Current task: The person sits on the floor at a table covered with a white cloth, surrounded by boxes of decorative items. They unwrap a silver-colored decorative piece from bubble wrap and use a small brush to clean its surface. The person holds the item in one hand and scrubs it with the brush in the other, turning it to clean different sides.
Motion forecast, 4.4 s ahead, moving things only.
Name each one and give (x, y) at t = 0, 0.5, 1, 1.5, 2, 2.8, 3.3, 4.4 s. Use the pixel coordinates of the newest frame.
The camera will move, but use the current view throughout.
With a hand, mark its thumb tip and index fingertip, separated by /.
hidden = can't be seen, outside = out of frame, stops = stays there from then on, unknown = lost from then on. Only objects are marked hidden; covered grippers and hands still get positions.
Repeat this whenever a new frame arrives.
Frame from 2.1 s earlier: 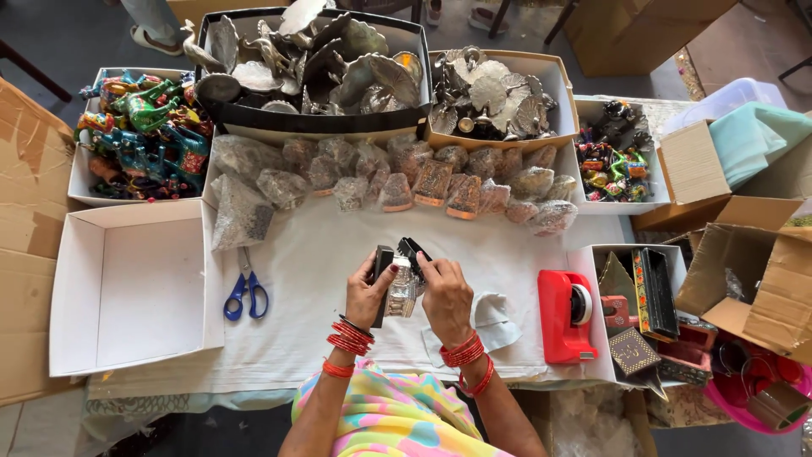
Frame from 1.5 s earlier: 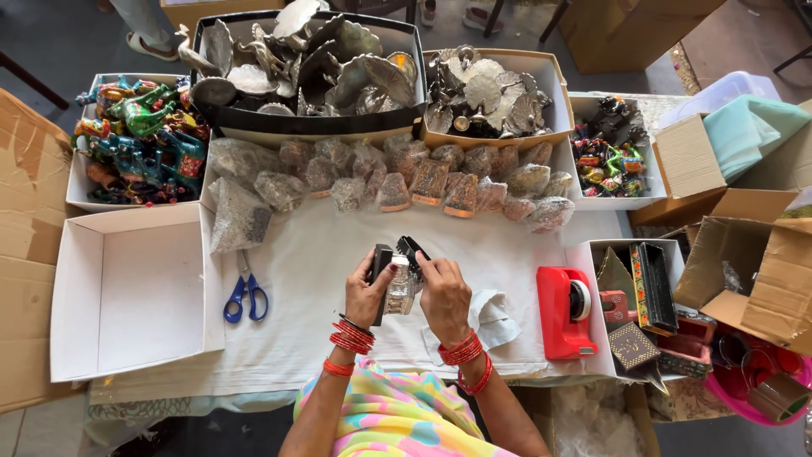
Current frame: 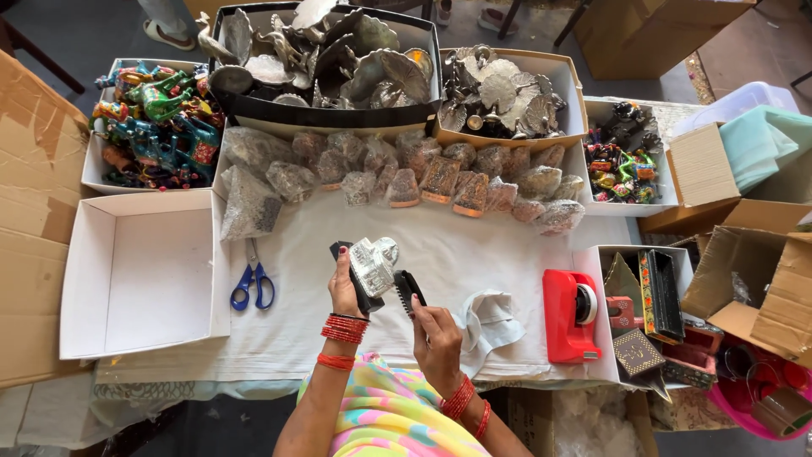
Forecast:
silver figurine on black base: (367, 270) (372, 269) (377, 271) (382, 272) (386, 277) (383, 273) (374, 274) (374, 273)
left hand: (340, 253)/(359, 249) (346, 259)/(376, 248) (353, 263)/(382, 255) (355, 258)/(388, 254) (360, 257)/(388, 255) (356, 253)/(384, 249) (336, 260)/(352, 259) (324, 264)/(360, 252)
right hand: (416, 316)/(413, 296) (410, 314)/(406, 300) (415, 304)/(408, 287) (415, 309)/(403, 294) (416, 318)/(404, 306) (411, 318)/(396, 300) stops

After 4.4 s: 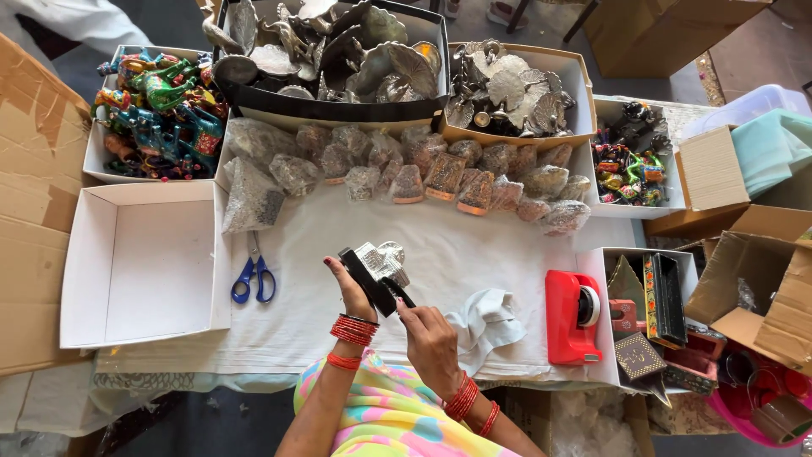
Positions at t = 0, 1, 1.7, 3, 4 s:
small black brush: (396, 292) (385, 264) (398, 293) (399, 294) (396, 279)
left hand: (325, 261)/(362, 249) (352, 276)/(366, 267) (332, 252)/(348, 253) (335, 256)/(350, 260) (357, 260)/(365, 268)
right hand: (408, 321)/(399, 298) (399, 294)/(389, 270) (411, 319)/(402, 302) (413, 322)/(402, 303) (408, 307)/(396, 285)

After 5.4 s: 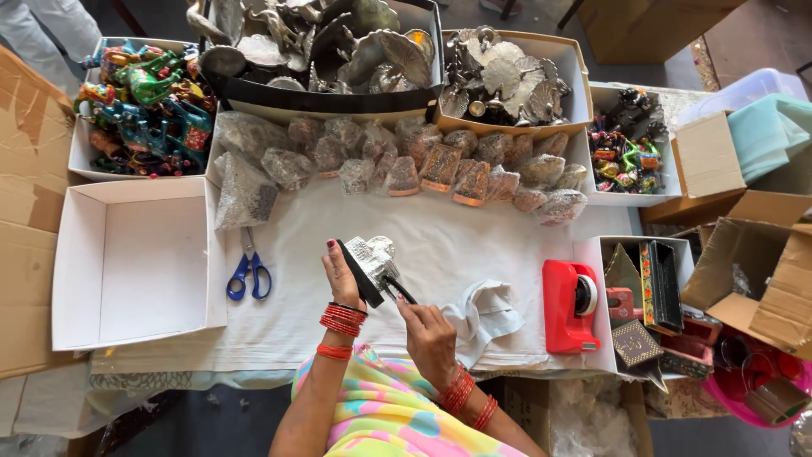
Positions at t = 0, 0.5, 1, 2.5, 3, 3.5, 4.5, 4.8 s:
silver figurine on black base: (365, 264) (368, 264) (374, 267) (378, 265) (375, 263) (380, 269) (385, 280) (360, 258)
small black brush: (397, 288) (391, 277) (397, 258) (391, 280) (396, 290) (394, 271) (395, 247) (394, 289)
left hand: (326, 245)/(342, 246) (340, 250)/(347, 252) (347, 255)/(353, 254) (343, 249)/(354, 252) (339, 246)/(352, 251) (352, 249)/(361, 256) (361, 253)/(369, 257) (321, 244)/(336, 241)
right hand: (409, 317)/(399, 299) (404, 307)/(395, 285) (405, 287)/(398, 264) (404, 306)/(396, 287) (405, 316)/(398, 298) (402, 300)/(394, 278) (408, 272)/(400, 250) (404, 312)/(397, 296)

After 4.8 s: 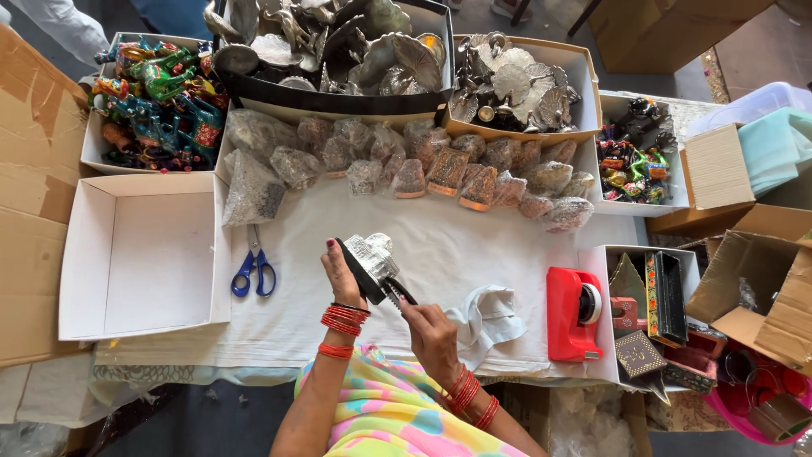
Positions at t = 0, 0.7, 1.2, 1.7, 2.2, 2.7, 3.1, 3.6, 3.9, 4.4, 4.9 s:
silver figurine on black base: (365, 261) (389, 281) (386, 284) (381, 278) (375, 272) (372, 267) (369, 267) (370, 270) (367, 270) (359, 275) (365, 270)
small black brush: (398, 293) (420, 268) (398, 289) (393, 311) (393, 300) (397, 285) (390, 300) (399, 289) (396, 290) (389, 308) (380, 317)
left hand: (327, 247)/(342, 245) (354, 250)/(387, 248) (369, 253)/(398, 262) (358, 249)/(382, 251) (344, 249)/(369, 232) (344, 244)/(363, 225) (346, 244)/(362, 226) (344, 248)/(361, 228) (340, 247)/(359, 229) (319, 253)/(350, 247) (329, 255)/(355, 244)
right hand: (408, 316)/(402, 300) (433, 279)/(430, 266) (406, 308)/(409, 294) (410, 330)/(403, 309) (409, 318)/(403, 300) (406, 313)/(399, 295) (411, 321)/(398, 306) (416, 313)/(401, 295) (414, 313)/(404, 296) (412, 322)/(398, 304) (395, 329)/(389, 309)

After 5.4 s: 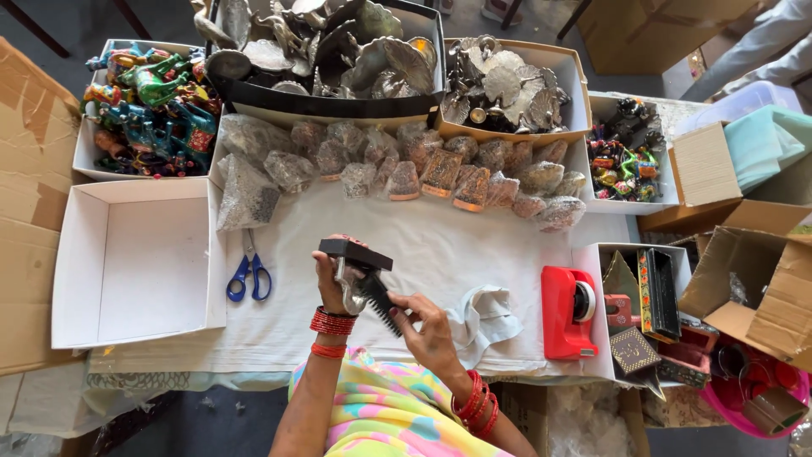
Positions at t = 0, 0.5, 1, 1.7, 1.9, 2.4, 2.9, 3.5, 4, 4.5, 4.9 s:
silver figurine on black base: (353, 265) (359, 285) (405, 275) (394, 272) (390, 269) (393, 265) (397, 268) (385, 263) (380, 263) stops
small black brush: (379, 302) (390, 299) (444, 261) (428, 276) (418, 292) (426, 284) (433, 273) (412, 290) (408, 293) (410, 288) (405, 293)
left hand: (317, 254)/(343, 239) (329, 257)/(343, 266) (376, 267)/(408, 254) (392, 261)/(395, 242) (392, 260)/(392, 238) (393, 258)/(392, 235) (399, 260)/(398, 238) (384, 255)/(383, 230) (359, 248)/(375, 223) (357, 247)/(373, 223) (355, 245)/(370, 220)
right hand: (393, 311)/(389, 293) (398, 309)/(396, 302) (453, 275)/(450, 266) (451, 295)/(435, 268) (442, 305)/(427, 284) (445, 305)/(429, 281) (450, 297)/(435, 272) (427, 310)/(421, 288) (419, 316)/(413, 293) (419, 311)/(411, 289) (417, 319)/(408, 296)

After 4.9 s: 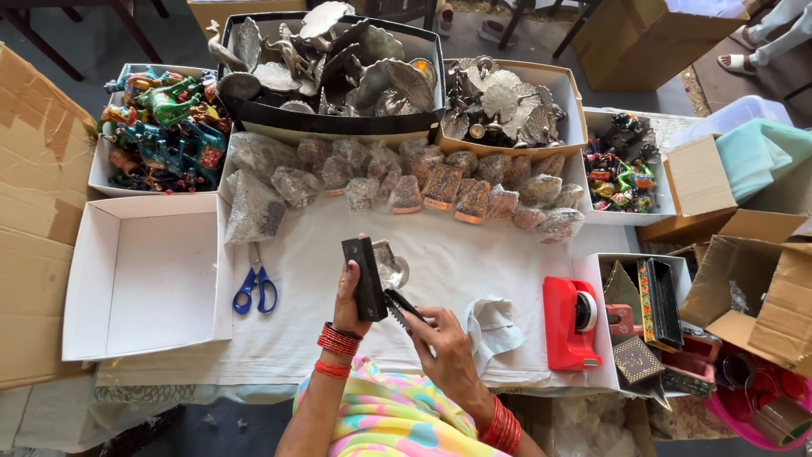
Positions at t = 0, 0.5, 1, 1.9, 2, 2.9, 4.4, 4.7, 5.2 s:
silver figurine on black base: (373, 275) (377, 277) (384, 283) (398, 291) (393, 288) (392, 285) (389, 280) (377, 274) (377, 276)
small black brush: (401, 307) (405, 307) (413, 286) (419, 250) (412, 258) (415, 271) (423, 263) (402, 299) (420, 287)
left hand: (352, 260)/(366, 236) (355, 264)/(369, 242) (366, 267)/(382, 251) (383, 273)/(399, 260) (380, 271)/(396, 259) (369, 267)/(395, 258) (368, 263)/(388, 250) (355, 259)/(376, 246) (353, 260)/(377, 249)
right hand: (414, 332)/(404, 310) (413, 331)/(407, 309) (417, 311)/(414, 289) (425, 270)/(428, 255) (418, 281)/(420, 265) (431, 296)/(423, 276) (431, 282)/(434, 267) (412, 317)/(412, 302) (423, 305)/(428, 290)

